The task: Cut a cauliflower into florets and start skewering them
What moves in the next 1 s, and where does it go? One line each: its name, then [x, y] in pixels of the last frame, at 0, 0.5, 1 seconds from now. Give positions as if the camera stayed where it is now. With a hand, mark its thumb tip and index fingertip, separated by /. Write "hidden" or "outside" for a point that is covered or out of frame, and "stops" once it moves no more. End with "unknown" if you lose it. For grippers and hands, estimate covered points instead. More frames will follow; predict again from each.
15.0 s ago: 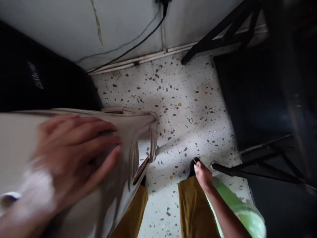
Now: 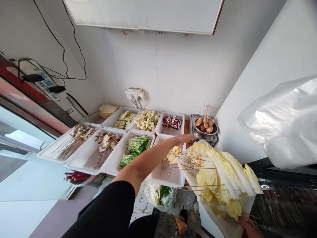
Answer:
white tray of skewered cabbage leaves: [220, 182] [214, 174] [211, 166]
left hand: [196, 135]/[195, 138] [201, 177]/[195, 153] [194, 164]/[195, 144]
right hand: [236, 215]/[236, 211] [226, 196]/[229, 196] [219, 187]/[219, 186]

